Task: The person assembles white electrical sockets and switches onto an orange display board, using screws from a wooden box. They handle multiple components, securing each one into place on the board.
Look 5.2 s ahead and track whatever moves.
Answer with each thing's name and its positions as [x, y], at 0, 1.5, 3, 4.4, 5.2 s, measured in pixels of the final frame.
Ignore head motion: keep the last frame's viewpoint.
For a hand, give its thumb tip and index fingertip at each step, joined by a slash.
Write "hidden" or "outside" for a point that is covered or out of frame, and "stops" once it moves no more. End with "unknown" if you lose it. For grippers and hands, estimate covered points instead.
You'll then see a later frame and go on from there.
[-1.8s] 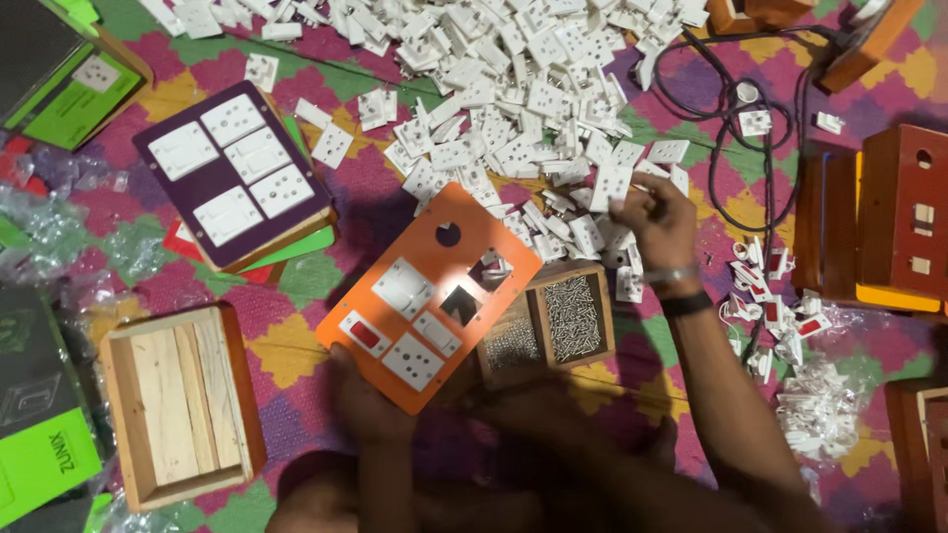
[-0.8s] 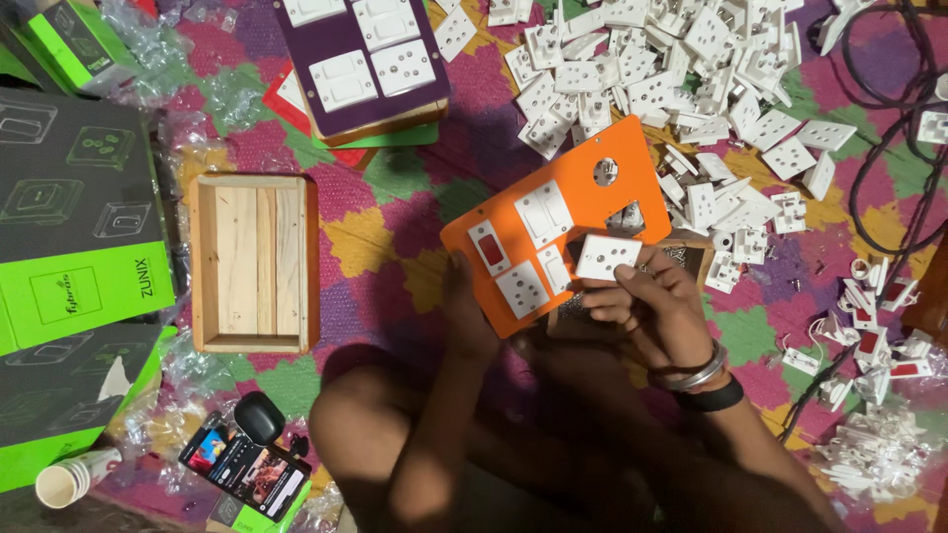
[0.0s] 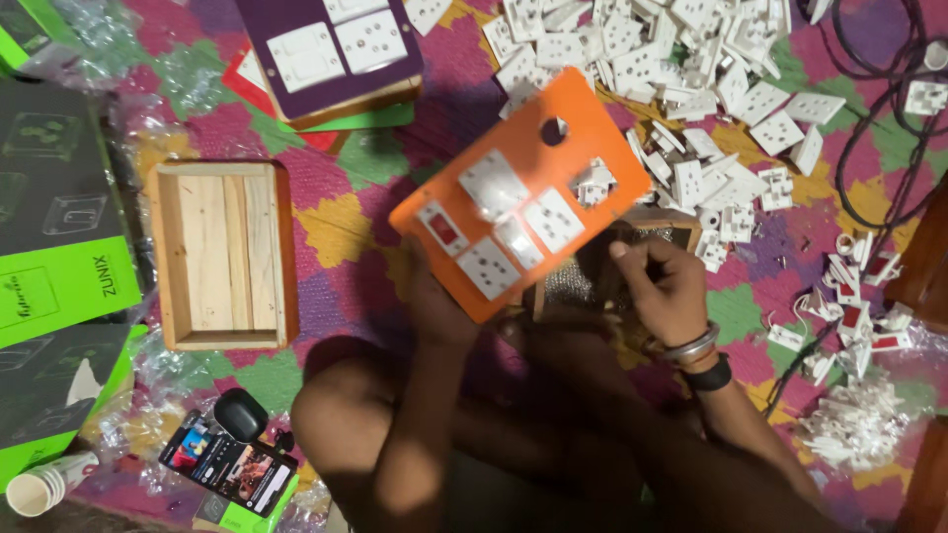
orange switch board panel: [521, 195] [549, 211] [546, 208] [555, 217] [565, 226]
white five-pin socket: [552, 221] [580, 233] [578, 231] [586, 239] [593, 249]
left hand: [408, 244]/[440, 214] [443, 240]/[475, 218] [435, 246]/[475, 220] [451, 241]/[483, 223] [464, 244]/[500, 230]
right hand: [612, 254]/[620, 273] [610, 264]/[599, 253] [638, 255]/[628, 260] [655, 264]/[658, 258] [645, 277]/[642, 266]

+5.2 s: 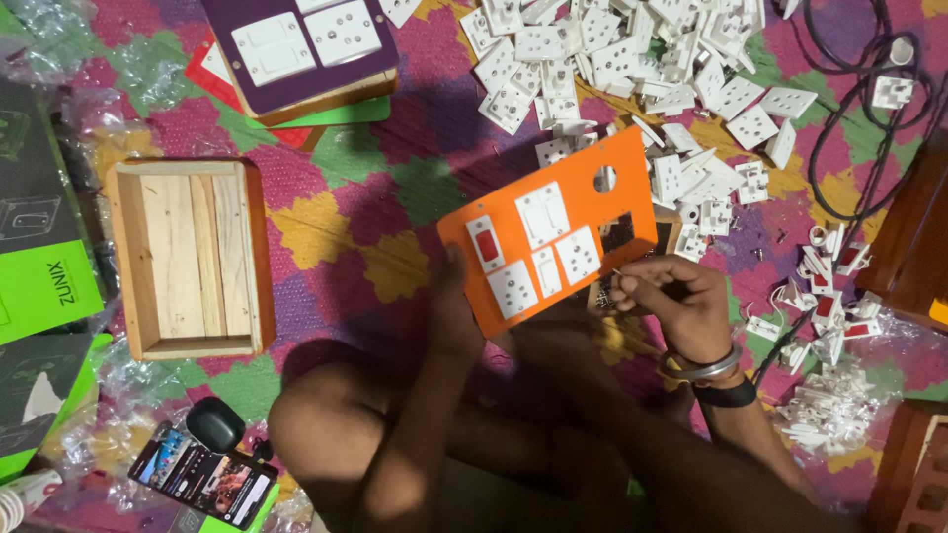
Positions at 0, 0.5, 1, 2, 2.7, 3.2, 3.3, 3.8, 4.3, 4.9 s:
orange switch board panel: [550, 231] [564, 241] [544, 224] [595, 270] [430, 219] [474, 226] [481, 228] [533, 245] stops
white five-pin socket: [578, 255] [587, 267] [579, 247] [588, 280] [401, 210] [447, 216] [457, 222] [523, 236] stops
left hand: [447, 252]/[483, 235] [469, 260]/[503, 253] [437, 253]/[467, 232] [560, 358]/[571, 287] [359, 297]/[394, 249] [402, 294]/[420, 241] [409, 294]/[433, 247] [471, 298]/[505, 268] [482, 301]/[497, 237] [477, 294]/[491, 237]
right hand: [631, 282]/[627, 270] [596, 258]/[597, 249] [654, 234]/[668, 206] [634, 207]/[624, 200] [567, 299]/[541, 278] [551, 318]/[534, 292] [558, 317]/[544, 293] [575, 243]/[569, 236] [556, 240]/[550, 241] [544, 260]/[556, 242]

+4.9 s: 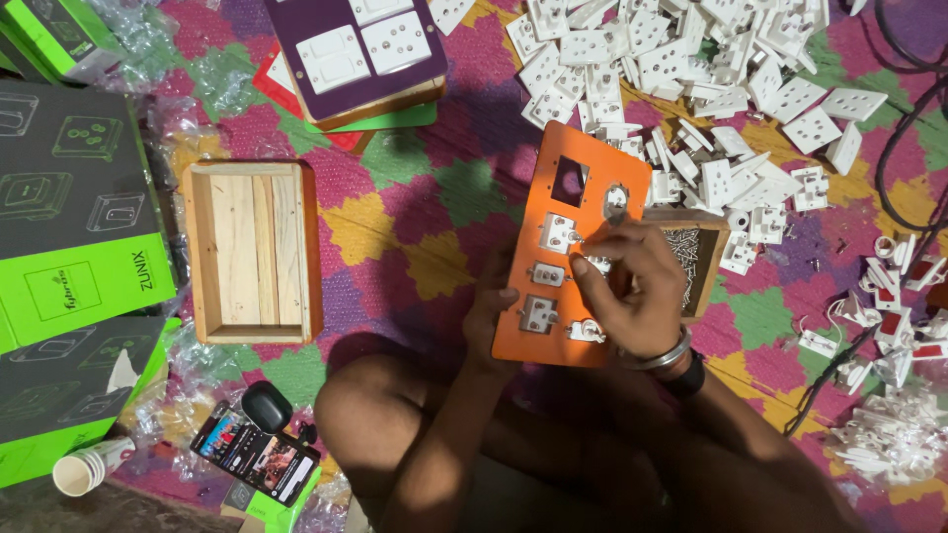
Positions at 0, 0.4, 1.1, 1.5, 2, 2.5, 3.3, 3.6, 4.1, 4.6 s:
orange switch board panel: [570, 246] [571, 246] [549, 234] [502, 223] [536, 234] [586, 271] [592, 277] [594, 281] [595, 278] [601, 283]
white five-pin socket: [558, 234] [560, 235] [531, 222] [478, 212] [525, 225] [589, 264] [594, 275] [595, 278] [602, 272] [605, 283]
left hand: [509, 293]/[526, 237] [510, 295]/[529, 238] [479, 285]/[500, 238] [434, 285]/[456, 235] [476, 295]/[485, 229] [541, 322]/[558, 250] [546, 326]/[568, 257] [552, 329]/[574, 261] [553, 331]/[579, 265] [560, 338]/[579, 267]
right hand: [577, 261]/[590, 244] [570, 268]/[593, 240] [634, 244]/[638, 236] [593, 309]/[580, 303] [594, 312]/[577, 301] [614, 268]/[609, 254] [599, 272]/[600, 261] [601, 274]/[607, 262] [611, 264]/[629, 260] [612, 262]/[638, 264]

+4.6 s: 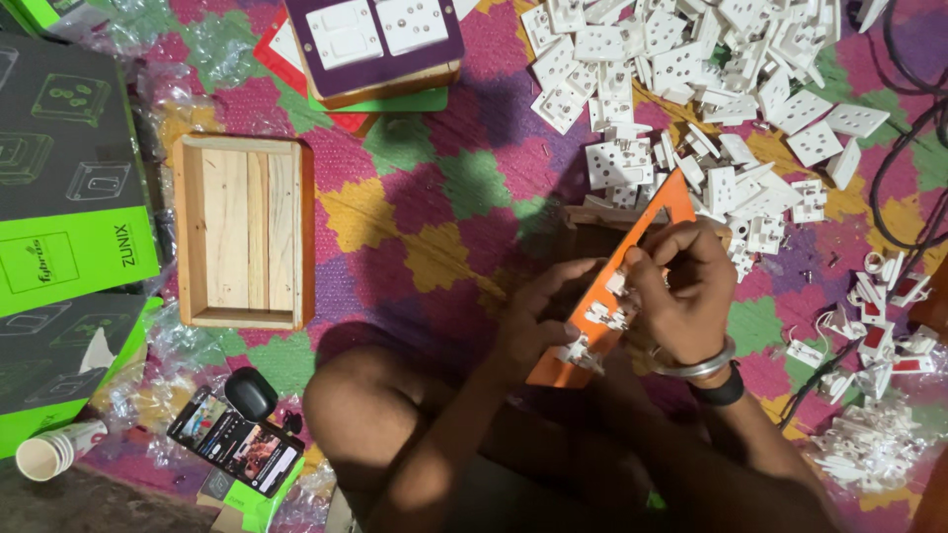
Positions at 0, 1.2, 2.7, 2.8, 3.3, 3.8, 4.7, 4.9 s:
orange switch board panel: [613, 281] [659, 270] [497, 215] [503, 216] [523, 217] [559, 233] [530, 235] [503, 225]
white five-pin socket: [618, 281] [651, 297] [524, 240] [529, 243] [559, 238] [592, 262] [567, 265] [532, 251]
white rocker switch: hidden hidden hidden hidden [723, 137] [634, 247] [606, 243] [570, 229]
left hand: [569, 336]/[591, 265] [609, 371]/[640, 323] [374, 256]/[425, 207] [378, 258]/[430, 210] [403, 252]/[463, 215] [432, 253]/[489, 224] [396, 260]/[464, 222] [362, 270]/[414, 217]
right hand: [628, 260]/[655, 264] [737, 265]/[715, 261] [687, 125]/[699, 113] [681, 122]/[685, 118] [725, 165]/[734, 145] [646, 259]/[649, 245] [693, 223]/[684, 220] [683, 93]/[687, 84]

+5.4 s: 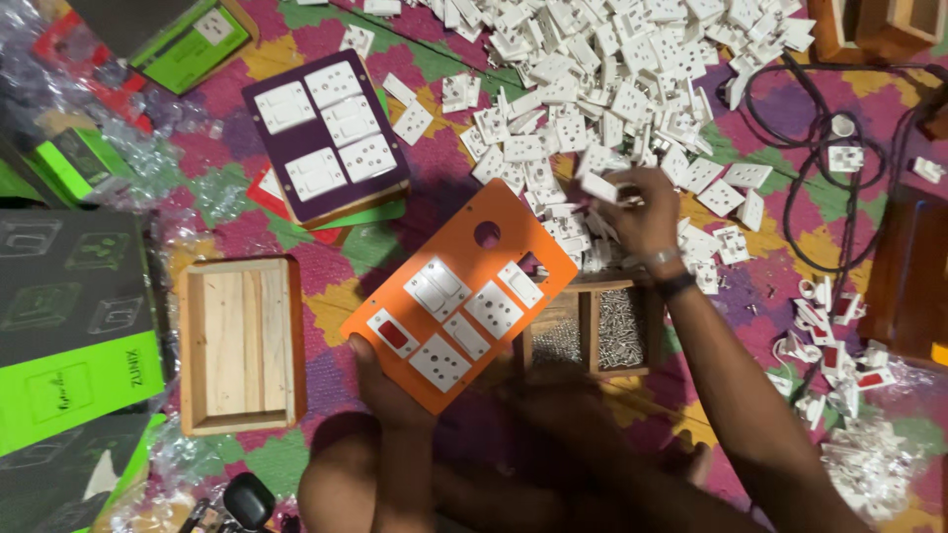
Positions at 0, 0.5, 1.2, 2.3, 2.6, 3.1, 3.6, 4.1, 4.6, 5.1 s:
orange switch board panel: [461, 295] [482, 295] [502, 304] [491, 295] [491, 295] [501, 299] [511, 304] [519, 306] [518, 304] [506, 301]
white five-pin socket: [493, 308] [518, 310] [536, 323] [526, 313] [525, 314] [535, 318] [545, 325] [551, 327] [549, 326] [537, 323]
white rocker switch: [520, 284] [544, 289] [567, 303] [553, 292] [554, 293] [564, 298] [575, 304] [580, 307] [580, 306] [568, 302]
white rocker switch: [598, 188] [617, 285] [584, 290] [570, 278] [570, 279] [579, 286] [591, 292] [597, 295] [597, 295] [584, 290]
left hand: [349, 348]/[394, 301] [378, 339]/[424, 299] [393, 339]/[435, 307] [384, 334]/[419, 301] [385, 335]/[426, 300] [396, 333]/[439, 302] [405, 336]/[447, 305] [411, 334]/[453, 305] [406, 330]/[451, 300] [397, 337]/[436, 306]
right hand: [594, 200]/[614, 177] [617, 301]/[625, 273] [585, 303]/[581, 273] [616, 337]/[616, 328] [643, 340]/[626, 329] [625, 337]/[611, 318] [617, 318]/[612, 303] [611, 319]/[612, 307] [618, 314]/[641, 293] [605, 334]/[614, 331]

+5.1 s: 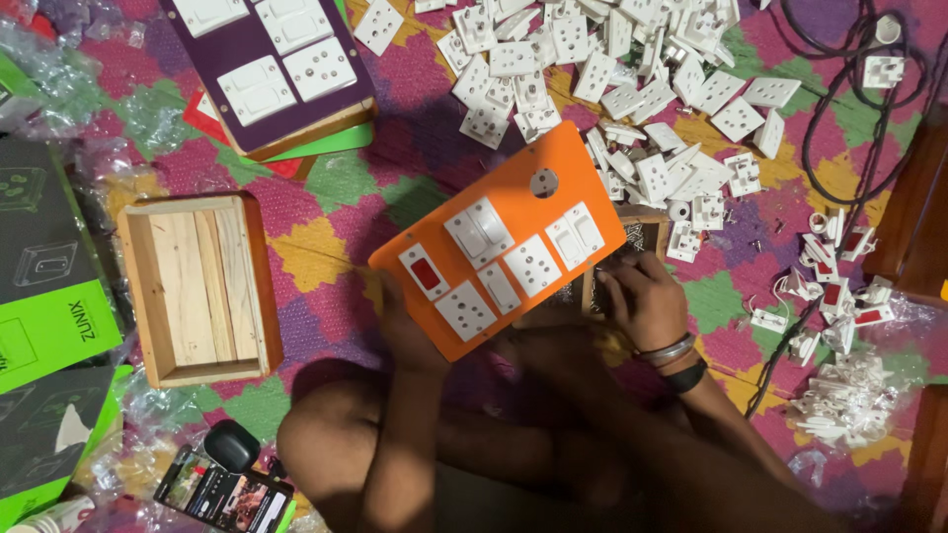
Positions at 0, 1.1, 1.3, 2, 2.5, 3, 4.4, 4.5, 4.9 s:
orange switch board panel: [498, 241] [519, 247] [515, 243] [499, 239] [507, 244] [530, 256] [492, 243] [474, 224] [493, 234]
white five-pin socket: [532, 265] [553, 270] [550, 268] [535, 258] [543, 266] [564, 283] [529, 261] [511, 245] [531, 255]
white rocker switch: [566, 243] [585, 247] [582, 245] [566, 234] [573, 242] [597, 267] [561, 240] [540, 218] [561, 231]
white rocker switch: [585, 230] [603, 235] [601, 233] [583, 222] [590, 231] [614, 260] [577, 228] [558, 203] [577, 219]
left hand: [378, 280]/[420, 245] [403, 278]/[444, 249] [399, 281]/[443, 249] [386, 272]/[434, 237] [398, 273]/[438, 244] [417, 281]/[460, 256] [384, 277]/[428, 242] [359, 271]/[405, 233] [385, 272]/[428, 240]
right hand: [603, 277]/[613, 274] [598, 271]/[606, 262] [598, 268]/[632, 261] [610, 274]/[613, 262] [654, 267]/[643, 253] [624, 247]/[628, 234] [637, 258]/[639, 244] [606, 292]/[619, 266] [612, 276]/[612, 259]

